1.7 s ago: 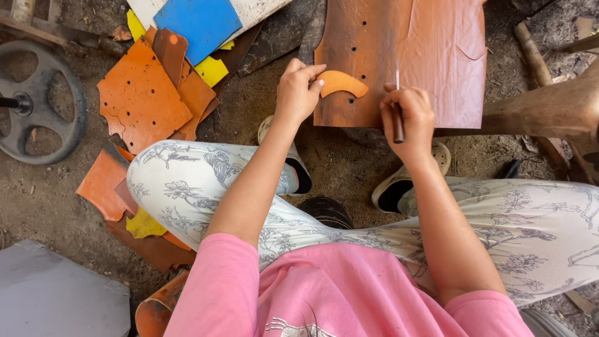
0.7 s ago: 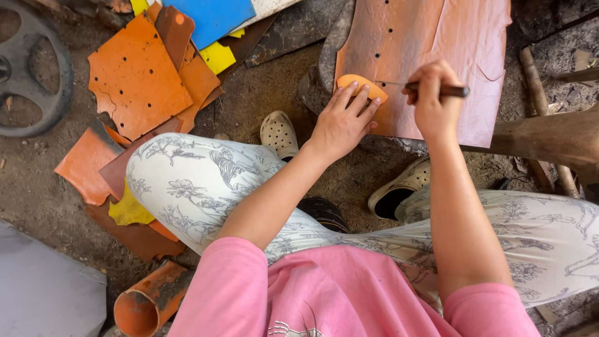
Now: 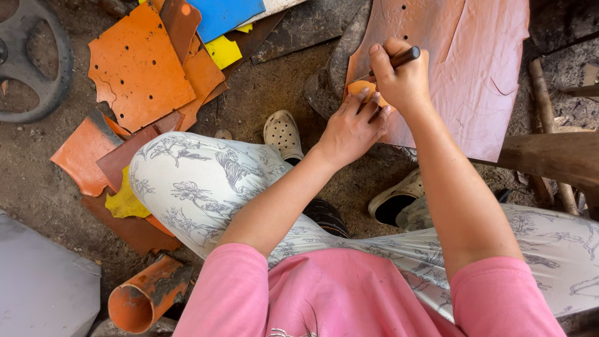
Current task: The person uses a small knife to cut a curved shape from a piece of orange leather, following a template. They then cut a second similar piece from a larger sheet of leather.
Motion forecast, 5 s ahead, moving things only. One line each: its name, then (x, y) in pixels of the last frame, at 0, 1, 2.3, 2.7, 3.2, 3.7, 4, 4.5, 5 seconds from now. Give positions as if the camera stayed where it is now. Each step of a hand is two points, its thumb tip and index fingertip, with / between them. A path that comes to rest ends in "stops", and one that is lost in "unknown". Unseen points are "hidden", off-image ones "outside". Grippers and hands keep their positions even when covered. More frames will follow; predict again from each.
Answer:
curved orange template: (366, 90) (373, 91) (385, 100) (377, 100) (382, 102) (385, 102) (386, 101) (385, 101) (390, 102)
small wooden-handled knife: (391, 63) (443, 106) (423, 139) (397, 121) (409, 119) (420, 131) (436, 127) (422, 138) (392, 154)
left hand: (382, 131)/(386, 108) (376, 118)/(385, 106) (374, 94)/(390, 94) (372, 104)/(378, 103) (376, 103)/(372, 98) (380, 100)/(376, 89) (381, 102)/(377, 89) (380, 102)/(375, 89) (381, 97)/(389, 84)
right hand: (374, 46)/(381, 68) (426, 85)/(431, 106) (426, 117)/(419, 134) (390, 101)/(389, 118) (394, 97)/(406, 116) (411, 109)/(421, 131) (426, 105)/(430, 126) (417, 114)/(424, 136) (383, 129)/(384, 142)

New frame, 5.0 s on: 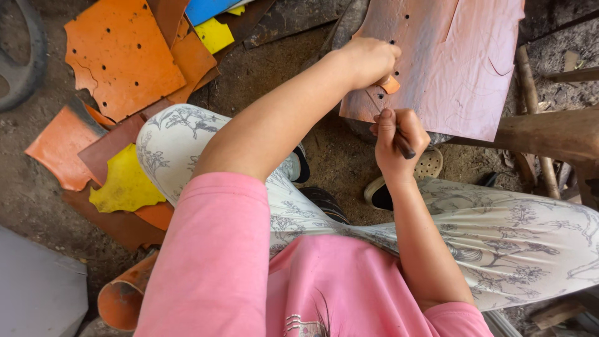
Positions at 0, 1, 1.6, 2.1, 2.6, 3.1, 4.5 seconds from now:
curved orange template: (388, 85) (385, 83) (370, 74) (365, 67) (372, 40) (384, 60) (377, 51)
small wooden-handled knife: (395, 134) (389, 114) (501, 89) (527, 69) (541, 42) (528, 39) (422, 67)
left hand: (379, 80)/(387, 66) (379, 80)/(383, 74) (343, 53)/(344, 29) (355, 81)/(345, 54) (357, 43)/(356, 32) (364, 56)/(369, 44) (361, 40)/(365, 32)
right hand: (387, 109)/(387, 122) (375, 88)/(379, 106) (486, 70)/(483, 71) (581, 55)/(506, 52) (561, 31)/(522, 34) (537, 20)/(504, 31) (402, 69)/(412, 58)

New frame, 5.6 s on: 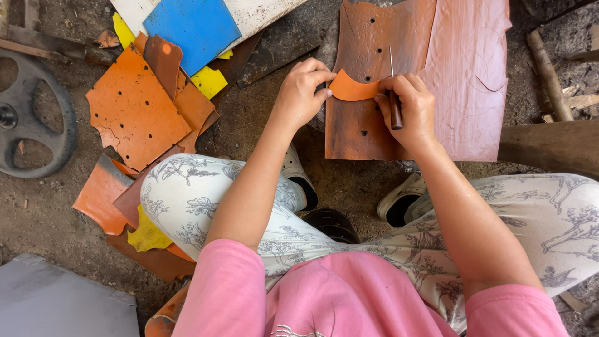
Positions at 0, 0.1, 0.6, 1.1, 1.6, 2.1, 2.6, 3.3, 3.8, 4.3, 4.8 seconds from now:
curved orange template: (353, 90) (353, 90) (354, 89) (354, 87) (354, 86) (335, 87) (349, 76) (369, 53) (362, 127) (343, 149) (341, 135)
small wooden-handled knife: (394, 96) (395, 97) (494, 72) (405, 103) (400, 106) (384, 102) (406, 89) (433, 83) (433, 87) (379, 139) (351, 167)
left hand: (330, 94)/(333, 76) (328, 89)/(332, 72) (260, 52)/(263, 40) (327, 94)/(324, 72) (334, 90)/(332, 75) (334, 90)/(312, 70) (334, 74)/(330, 67) (342, 48)/(352, 35) (360, 63)/(362, 63) (343, 74)/(351, 60) (309, 61)/(312, 51)
right hand: (381, 94)/(385, 88) (380, 94)/(384, 89) (481, 46)/(475, 48) (399, 103)/(391, 89) (396, 108)/(384, 90) (389, 110)/(380, 105) (383, 97)/(402, 94) (399, 78)/(424, 76) (399, 76)/(417, 79) (357, 152)/(376, 143) (344, 170)/(348, 161)

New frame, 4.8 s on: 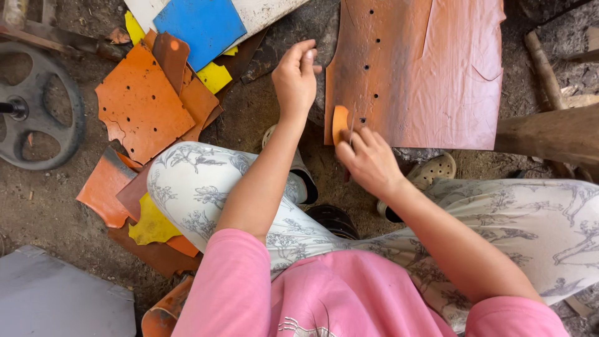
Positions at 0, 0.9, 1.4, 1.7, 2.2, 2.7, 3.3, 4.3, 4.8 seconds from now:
curved orange template: (340, 124) (360, 77) (365, 76) (361, 73) (351, 70) (337, 70) (364, 63) (353, 79) (352, 79)
small wooden-handled knife: (349, 154) (404, 73) (404, 76) (400, 72) (383, 70) (355, 70) (411, 76) (399, 84) (401, 83)
left hand: (311, 53)/(313, 44) (342, 76)/(337, 71) (347, 78)/(340, 75) (344, 77)/(333, 65) (328, 75)/(313, 62) (335, 62)/(326, 50) (338, 61)/(342, 56) (332, 78)/(335, 63) (335, 76)/(337, 62)
right hand: (342, 158)/(347, 148) (379, 87)/(401, 78) (378, 89)/(396, 78) (371, 89)/(393, 76) (362, 85)/(372, 69) (329, 82)/(344, 74) (383, 67)/(403, 67) (380, 86)/(390, 85) (383, 86)/(392, 85)

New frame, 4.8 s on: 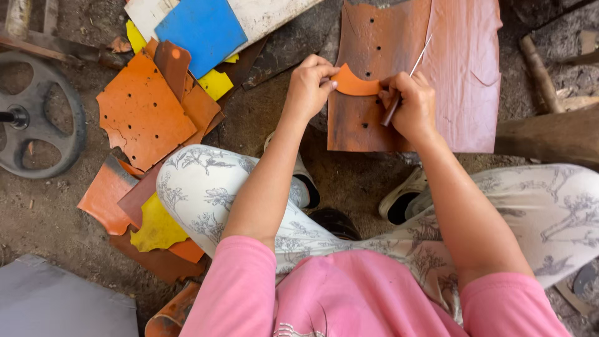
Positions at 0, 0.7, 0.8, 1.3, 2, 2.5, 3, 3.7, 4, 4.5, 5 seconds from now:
small wooden-handled knife: (402, 89) (403, 87) (414, 84) (404, 57) (392, 59) (412, 64) (421, 66) (428, 103) (386, 106) (367, 106) (420, 97)
left hand: (336, 82)/(339, 68) (332, 75)/(334, 59) (328, 71)/(329, 57) (355, 92)/(356, 84) (358, 90)/(355, 88) (357, 89)/(355, 87) (358, 88)/(356, 87) (348, 82)/(356, 79) (351, 80)/(352, 78) (345, 84)/(347, 81) (350, 87)/(345, 83)
right hand: (384, 91)/(393, 91) (382, 92)/(395, 89) (388, 78)/(402, 75) (387, 40)/(395, 56) (375, 50)/(386, 62) (393, 57)/(405, 70) (402, 59)/(412, 71) (416, 84)/(420, 99) (370, 91)/(374, 101) (349, 85)/(359, 97) (402, 83)/(413, 97)

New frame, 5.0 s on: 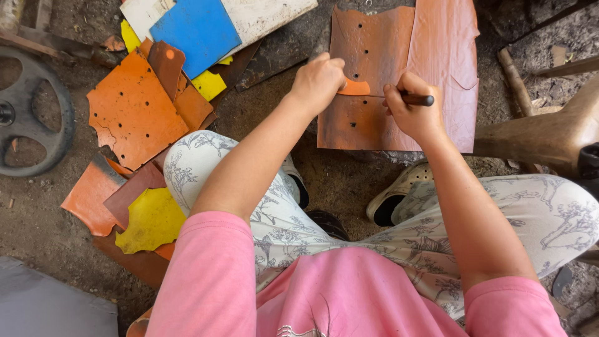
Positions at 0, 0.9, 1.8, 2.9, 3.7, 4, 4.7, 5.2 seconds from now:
curved orange template: (352, 87) (351, 80) (348, 83) (344, 81) (351, 71) (352, 70) (406, 64) (435, 73)
small wooden-handled knife: (404, 98) (368, 42) (376, 45) (398, 55) (361, 76) (365, 79) (428, 83) (458, 103)
large orange-brown leather sheet: (401, 73) (401, 73) (401, 73) (401, 73) (401, 73) (401, 73) (378, 89) (393, 98)
left hand: (339, 89)/(335, 86) (362, 101)/(349, 87) (349, 104)/(346, 91) (348, 105)/(348, 92) (376, 109)/(374, 95) (378, 109)/(374, 96) (325, 122)/(318, 118) (327, 144)/(319, 132)
right hand: (388, 85)/(398, 99) (346, 36)/(358, 49) (356, 37)/(367, 50) (384, 43)/(389, 40) (341, 62)/(358, 74) (348, 69)/(363, 77) (414, 83)/(425, 80) (435, 88)/(449, 89)

